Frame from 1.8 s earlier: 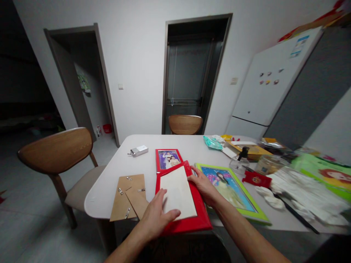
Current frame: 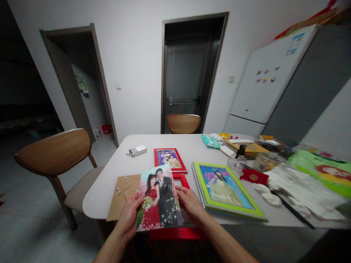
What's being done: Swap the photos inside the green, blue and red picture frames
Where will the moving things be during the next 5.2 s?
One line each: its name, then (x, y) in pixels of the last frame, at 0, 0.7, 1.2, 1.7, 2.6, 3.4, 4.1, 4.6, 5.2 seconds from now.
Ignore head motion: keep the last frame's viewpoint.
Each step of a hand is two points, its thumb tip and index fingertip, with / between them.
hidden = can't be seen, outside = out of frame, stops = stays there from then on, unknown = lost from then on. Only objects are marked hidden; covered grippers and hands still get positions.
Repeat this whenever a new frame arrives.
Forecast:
large red picture frame: (182, 205) (182, 205) (173, 205) (173, 203) (173, 202) stops
brown backing board: (123, 194) (123, 194) (123, 194) (123, 194) (123, 194) (124, 193) (165, 199) stops
photo of couple in red dress and dark suit: (159, 198) (178, 194) (175, 199) (174, 198) (170, 200) (173, 197) hidden hidden hidden
left hand: (150, 197)/(152, 191) (159, 213)/(158, 199) (162, 240)/(160, 206) (161, 240)/(160, 206) (163, 239)/(163, 208) (128, 216)/(125, 200) (166, 227)/(164, 210) (167, 237)/(165, 222) (166, 238)/(163, 226)
right hand: (172, 189)/(167, 188) (187, 181)/(184, 175) (179, 185)/(177, 178) (176, 184)/(174, 179) (176, 190)/(180, 176) (145, 211)/(142, 193) (185, 217)/(179, 205) (184, 199)/(181, 196) (184, 192)/(182, 196)

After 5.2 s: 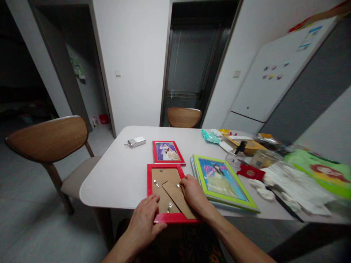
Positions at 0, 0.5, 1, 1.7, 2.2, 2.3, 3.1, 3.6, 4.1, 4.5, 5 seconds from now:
large red picture frame: (170, 191) (171, 192) (168, 190) (170, 192) (170, 193) (170, 192) (171, 193) (170, 193) (170, 183) (193, 179) (225, 179)
brown backing board: (168, 190) (169, 191) (168, 188) (165, 195) (165, 198) (166, 196) (168, 192) (168, 193) (170, 181) hidden hidden
photo of couple in red dress and dark suit: hidden hidden hidden hidden hidden hidden hidden hidden hidden (196, 175) (225, 177)
left hand: (163, 227)/(161, 215) (163, 226)/(161, 216) (163, 226)/(161, 215) (162, 227)/(160, 215) (162, 228)/(161, 216) (162, 228)/(160, 216) (161, 227)/(161, 211) (166, 231)/(166, 208) (167, 213)/(168, 202) (195, 191)/(179, 171) (209, 194)/(206, 181)
right hand: (183, 184)/(180, 187) (184, 186)/(182, 190) (172, 214)/(167, 212) (159, 183)/(157, 184) (157, 188)/(156, 188) (161, 180)/(159, 181) (164, 169)/(165, 170) (164, 167)/(166, 169) (194, 176)/(190, 175) (206, 181)/(199, 171) (239, 176)/(238, 170)

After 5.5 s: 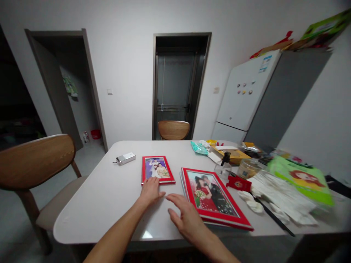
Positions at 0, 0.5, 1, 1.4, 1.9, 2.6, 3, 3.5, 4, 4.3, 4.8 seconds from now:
small red picture frame: (157, 169) (149, 210) (137, 202) (145, 205) (147, 206) stops
brown backing board: hidden hidden (137, 202) (144, 203) (146, 204) (144, 203) (148, 207) (147, 206) (147, 208) (145, 206) (144, 206)
purple wedding photo: (157, 169) (150, 207) hidden hidden hidden hidden hidden hidden hidden hidden hidden
left hand: (166, 190)/(162, 178) (149, 248)/(155, 225) (130, 210)/(119, 193) (133, 230)/(126, 210) (135, 235)/(129, 212) (140, 239)/(137, 232) (139, 244)/(135, 234) stops
right hand: (172, 208)/(165, 196) (168, 214)/(168, 198) (154, 207)/(153, 193) (157, 212)/(155, 202) (158, 213)/(155, 204) (146, 222)/(143, 223) (164, 201)/(162, 202) (156, 193)/(154, 191) (149, 188)/(147, 184) (136, 201)/(137, 201) (149, 204)/(149, 202)

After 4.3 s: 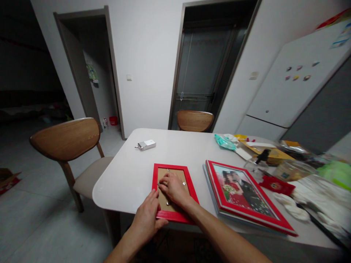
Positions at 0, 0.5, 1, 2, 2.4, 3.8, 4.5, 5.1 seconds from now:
brown backing board: (173, 190) (173, 190) (176, 188) (135, 186) (131, 186) stops
purple wedding photo: hidden hidden hidden (175, 190) (177, 187) (154, 187) (159, 176) (182, 188)
left hand: (166, 223)/(162, 213) (164, 223)/(162, 212) (166, 210)/(161, 190) (126, 186)/(124, 180) (151, 196)/(148, 180) (139, 199)/(138, 186) (155, 186)/(157, 177) (165, 205)/(166, 189)
right hand: (160, 184)/(161, 184) (174, 189)/(173, 187) (182, 197)/(179, 188) (194, 192)/(192, 180) (193, 186)/(196, 172) (183, 190)/(181, 178) (170, 179)/(170, 172) (193, 180)/(188, 170)

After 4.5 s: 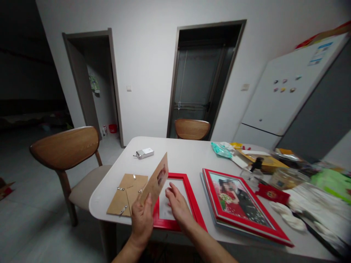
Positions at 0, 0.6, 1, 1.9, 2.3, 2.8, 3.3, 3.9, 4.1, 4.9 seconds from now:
brown backing board: (127, 194) (127, 194) (127, 194) (131, 197) (134, 192) (171, 197) (172, 197) (172, 197) (171, 198) (171, 195)
purple wedding photo: (155, 184) (178, 197) (176, 198) (175, 197) (175, 197) hidden hidden hidden hidden hidden
left hand: (151, 195)/(153, 185) (162, 214)/(163, 198) (165, 220)/(168, 206) (125, 224)/(125, 202) (130, 216)/(128, 200) (169, 217)/(169, 207) (171, 233)/(169, 218) (170, 229)/(169, 213) (170, 229)/(168, 213) (169, 228)/(167, 218)
right hand: (166, 188)/(166, 181) (189, 188)/(185, 178) (187, 188)/(181, 182) (150, 206)/(150, 199) (147, 210)/(144, 193) (187, 211)/(182, 202) (185, 208)/(180, 203) (187, 194)/(185, 197) (186, 195)/(182, 191) (177, 216)/(170, 215)

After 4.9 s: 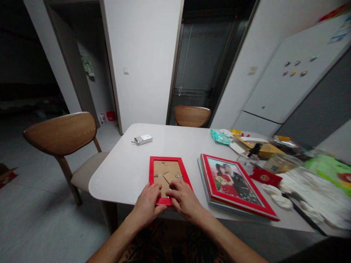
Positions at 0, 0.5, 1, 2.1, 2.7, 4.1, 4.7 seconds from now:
large red picture frame: (234, 183) (234, 183) (234, 183) (234, 183) (234, 183) (177, 169) (181, 164)
small red picture frame: (169, 180) (168, 180) (169, 182) (168, 181) (211, 163) (178, 151) (181, 150)
purple wedding photo: hidden hidden hidden hidden (211, 161) (178, 149) (181, 148)
left hand: (165, 207)/(164, 198) (164, 208)/(163, 195) (164, 210)/(164, 193) (157, 205)/(162, 193) (191, 174)/(188, 167) (166, 167)/(162, 153) (177, 136)/(159, 115)
right hand: (173, 197)/(166, 196) (169, 188)/(163, 185) (157, 176)/(156, 180) (184, 160)/(181, 158) (232, 168)/(225, 160) (189, 152)/(185, 155) (187, 137)/(201, 112)

